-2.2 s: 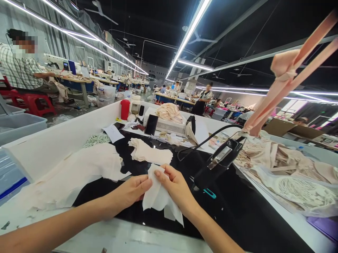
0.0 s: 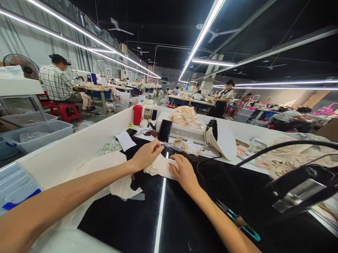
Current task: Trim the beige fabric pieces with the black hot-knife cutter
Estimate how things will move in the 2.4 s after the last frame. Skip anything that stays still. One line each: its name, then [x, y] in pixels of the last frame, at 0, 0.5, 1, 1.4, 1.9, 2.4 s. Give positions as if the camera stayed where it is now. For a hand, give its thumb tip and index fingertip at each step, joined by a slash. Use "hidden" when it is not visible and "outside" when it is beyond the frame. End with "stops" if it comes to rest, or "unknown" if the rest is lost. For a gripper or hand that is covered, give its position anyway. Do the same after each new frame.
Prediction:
left hand: [162, 147]/[159, 152] [161, 165]/[163, 160] [136, 147]/[134, 148] [118, 158]/[112, 163] [114, 155]/[116, 159] [117, 162]/[117, 164]
right hand: [171, 163]/[168, 158] [163, 169]/[165, 160] [162, 166]/[165, 157] [164, 167]/[166, 158] [169, 169]/[169, 162] [169, 170]/[170, 162]

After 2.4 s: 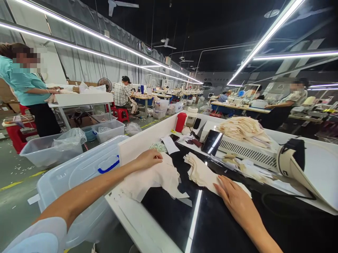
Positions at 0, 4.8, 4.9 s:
beige fabric piece: [151, 174] [184, 246] [193, 248]
left hand: [161, 160]/[161, 162] [203, 220]/[197, 230] [212, 220]/[208, 229]
right hand: [215, 186]/[215, 178] outside unknown

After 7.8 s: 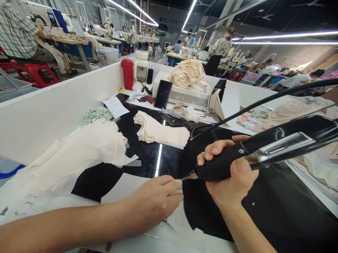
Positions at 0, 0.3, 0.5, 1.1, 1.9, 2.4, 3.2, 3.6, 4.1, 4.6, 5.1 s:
beige fabric piece: [135, 185] [135, 185] [134, 185] [134, 185] [134, 186] [133, 187] [133, 188] [133, 188] [133, 188] [128, 172] [143, 177]
black hot-knife cutter: [264, 149] [265, 147] [264, 148] hidden hidden [260, 151] [255, 153] hidden hidden hidden hidden
left hand: [175, 195]/[179, 201] [175, 196]/[177, 202] [174, 196]/[177, 203] [173, 197]/[179, 203] [175, 198]/[179, 199] [176, 198]/[180, 198] [176, 201]/[181, 198] [177, 200]/[180, 197] [176, 199]/[180, 196] [165, 169]/[170, 170] [180, 252]/[184, 242]
right hand: [232, 154]/[234, 141] [233, 153]/[235, 140] [233, 155]/[235, 140] [231, 159]/[234, 142] [233, 159]/[233, 143] [234, 158]/[235, 142] [230, 156]/[235, 143] [227, 156]/[234, 142] [222, 158]/[228, 143] [266, 182]/[261, 158] [268, 188]/[261, 162]

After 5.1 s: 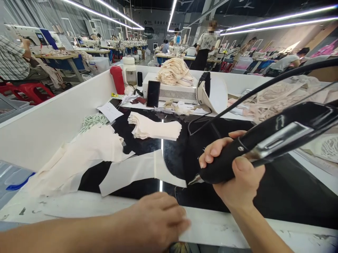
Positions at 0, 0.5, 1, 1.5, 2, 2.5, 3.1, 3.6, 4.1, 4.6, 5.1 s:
black hot-knife cutter: [261, 144] [260, 144] [259, 144] [257, 143] [256, 142] [257, 141] [253, 140] [265, 145] [263, 147] [255, 143] [233, 137]
left hand: [182, 231]/[186, 223] [177, 225]/[184, 208] [191, 246]/[194, 234] [186, 233]/[191, 220] [183, 203]/[183, 194] [179, 200]/[177, 185] [178, 200]/[178, 185] [177, 198]/[178, 185] [176, 197]/[176, 185] [177, 197]/[176, 185] [181, 199]/[177, 185]
right hand: [230, 154]/[231, 137] [230, 154]/[229, 137] [227, 153]/[226, 137] [229, 152]/[226, 136] [229, 152]/[225, 135] [225, 152]/[224, 135] [221, 152]/[221, 135] [227, 156]/[226, 140] [226, 158]/[226, 141] [225, 151]/[227, 137] [206, 145]/[213, 134]

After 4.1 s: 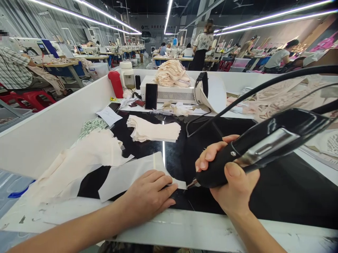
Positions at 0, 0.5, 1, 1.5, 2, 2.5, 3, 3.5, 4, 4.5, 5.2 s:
beige fabric piece: [136, 171] [135, 172] [134, 174] [134, 175] [132, 173] [132, 173] [132, 173] [129, 172] [160, 170] [153, 187] [150, 187]
black hot-knife cutter: [260, 147] [252, 143] [229, 137] [237, 144] [240, 146] [233, 148] [243, 152] [249, 143] [239, 116] [222, 123] [205, 124]
left hand: [177, 200]/[177, 188] [178, 200]/[177, 188] [183, 202]/[178, 187] [183, 200]/[178, 188] [182, 198]/[180, 186] [181, 196]/[178, 188] [182, 197]/[177, 189] [174, 186]/[175, 182] [159, 181]/[162, 184] [170, 176]/[181, 162] [165, 177]/[172, 163]
right hand: [223, 160]/[224, 142] [221, 152]/[224, 138] [203, 146]/[210, 134] [215, 148]/[222, 135] [217, 151]/[221, 136] [210, 158]/[214, 140] [219, 156]/[224, 140] [217, 151]/[222, 138] [205, 125]/[220, 121] [197, 127]/[210, 125] [182, 128]/[191, 126]

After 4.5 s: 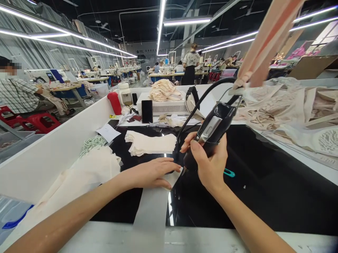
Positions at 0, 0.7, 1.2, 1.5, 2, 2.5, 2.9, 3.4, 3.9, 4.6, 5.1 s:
beige fabric piece: [153, 204] [150, 204] [151, 205] [150, 204] [149, 204] [150, 205] [149, 204] [150, 204] [146, 205] stops
black hot-knife cutter: [209, 134] [195, 135] [189, 138] [197, 136] [199, 137] [197, 138] [198, 137] [197, 136] [198, 138] [196, 134] [194, 136]
left hand: [171, 190]/[181, 174] [166, 192]/[172, 176] [168, 192]/[172, 177] [167, 192]/[169, 179] stops
right hand: [188, 139]/[200, 136] [175, 141]/[183, 138] [169, 146]/[177, 139] [176, 143]/[184, 137] [179, 144]/[188, 137] [178, 144]/[186, 138] [179, 145]/[187, 137] [178, 144]/[187, 137] [178, 145]/[187, 138] [176, 141]/[186, 137] [175, 142]/[184, 139]

